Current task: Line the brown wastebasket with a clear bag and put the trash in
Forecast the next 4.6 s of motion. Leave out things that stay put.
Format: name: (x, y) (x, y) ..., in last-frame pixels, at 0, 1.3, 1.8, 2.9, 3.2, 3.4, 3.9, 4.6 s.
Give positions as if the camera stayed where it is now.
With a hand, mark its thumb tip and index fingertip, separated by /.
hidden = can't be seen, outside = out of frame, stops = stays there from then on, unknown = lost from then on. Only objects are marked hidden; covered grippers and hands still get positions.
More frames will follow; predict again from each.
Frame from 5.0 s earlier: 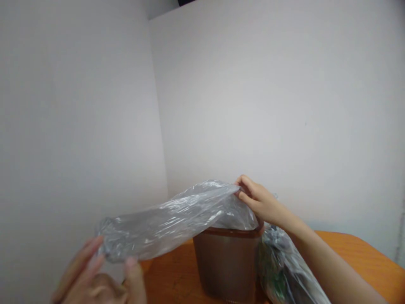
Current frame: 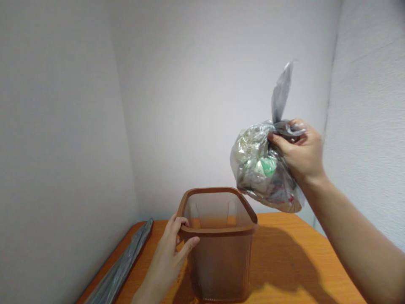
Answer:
brown wastebasket: (218, 243) (226, 247) stops
clear bag filled with trash: (266, 165) (220, 229) (219, 230) (221, 224) (223, 225) (222, 225) (226, 224) (222, 223)
left hand: (195, 236)/(190, 228) (211, 211)/(210, 209) (217, 216)/(214, 221) (204, 201)/(203, 204) (220, 212)/(219, 203) (213, 204)/(208, 204) (227, 212)/(222, 208) (205, 196)/(201, 201)
right hand: (268, 137)/(278, 137) (231, 196)/(228, 198) (225, 215)/(228, 216) (229, 199)/(229, 201) (229, 199)/(227, 201) (236, 196)/(236, 198) (240, 196)/(239, 197) (242, 198)/(243, 200)

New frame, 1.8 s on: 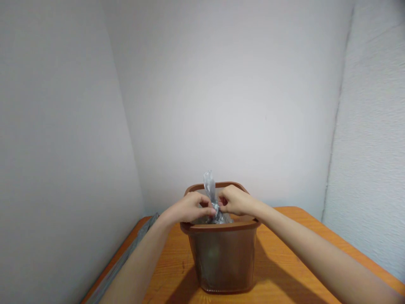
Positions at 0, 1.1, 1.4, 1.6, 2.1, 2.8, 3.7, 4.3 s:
left hand: (213, 211)/(211, 215) (202, 197)/(202, 199) (217, 207)/(216, 198) (211, 200)/(206, 199) (224, 207)/(220, 203) (203, 192)/(200, 196) (216, 212)/(214, 208) (195, 218)/(188, 221)
right hand: (223, 210)/(225, 211) (226, 194)/(226, 196) (225, 194)/(223, 196) (232, 191)/(233, 194) (236, 192)/(235, 193) (239, 193)/(241, 195) (229, 185)/(229, 188) (269, 205)/(260, 205)

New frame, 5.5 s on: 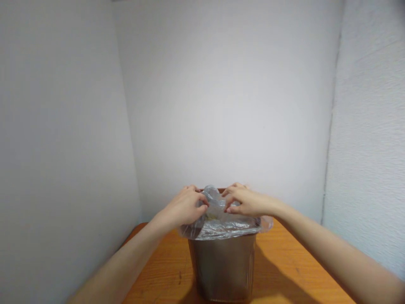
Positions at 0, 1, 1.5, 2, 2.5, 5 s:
brown wastebasket: (222, 251) (222, 251) (222, 251) (222, 251) (222, 251) (222, 242)
clear bag filled with trash: (221, 225) (220, 215) (221, 216) (220, 225) stops
left hand: (206, 206)/(210, 207) (185, 211)/(183, 217) (186, 216)/(192, 212) (183, 248)/(191, 246) (164, 238)/(167, 234) (215, 270)/(201, 243)
right hand: (228, 210)/(226, 212) (249, 210)/(244, 211) (265, 219)/(257, 212) (268, 240)/(265, 239) (280, 236)/(277, 232) unknown

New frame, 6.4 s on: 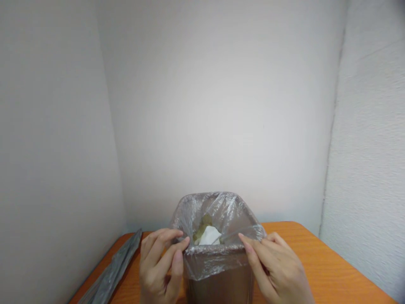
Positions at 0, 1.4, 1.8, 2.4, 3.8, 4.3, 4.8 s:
clear bag filled with trash: (216, 236) (213, 229) (214, 225) (213, 225) (213, 231) (215, 231) (210, 232)
left hand: (175, 252)/(191, 242) (184, 206)/(182, 210) (186, 201)/(189, 211) (182, 194)/(178, 201) (150, 223)/(159, 220) (178, 213)/(182, 203) (171, 176)/(174, 192)
right hand: (249, 249)/(239, 241) (227, 200)/(226, 201) unknown

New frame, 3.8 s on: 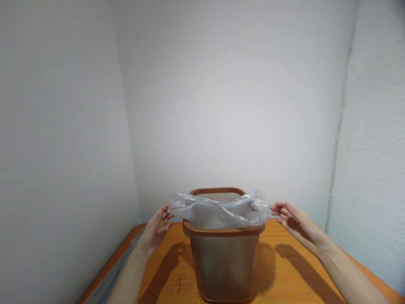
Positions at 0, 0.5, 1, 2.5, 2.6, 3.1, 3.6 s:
left hand: (166, 211)/(172, 209) (190, 202)/(193, 196) (184, 171)/(187, 184) (213, 184)/(216, 197) (212, 180)/(218, 195) (218, 165)/(212, 174) (200, 174)/(199, 179)
right hand: (284, 206)/(274, 207) (258, 201)/(248, 193) (255, 164)/(256, 178) (222, 191)/(218, 196) (222, 193)/(215, 195) (221, 186)/(215, 185) (239, 210)/(237, 223)

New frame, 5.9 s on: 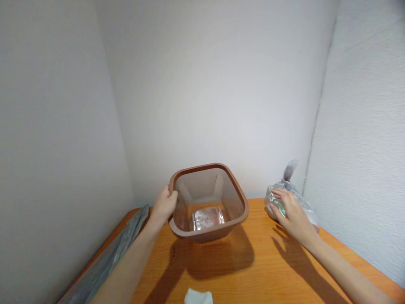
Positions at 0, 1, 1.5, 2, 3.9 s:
brown wastebasket: hidden (210, 236) (211, 232) (213, 230) (225, 228)
white wiping cloth: (199, 297) (208, 295) (207, 241) (212, 218) (221, 218)
right hand: (272, 205)/(271, 192) (209, 280)/(212, 282) (198, 258)/(199, 240) (196, 231)/(197, 221) (217, 226)/(215, 216)

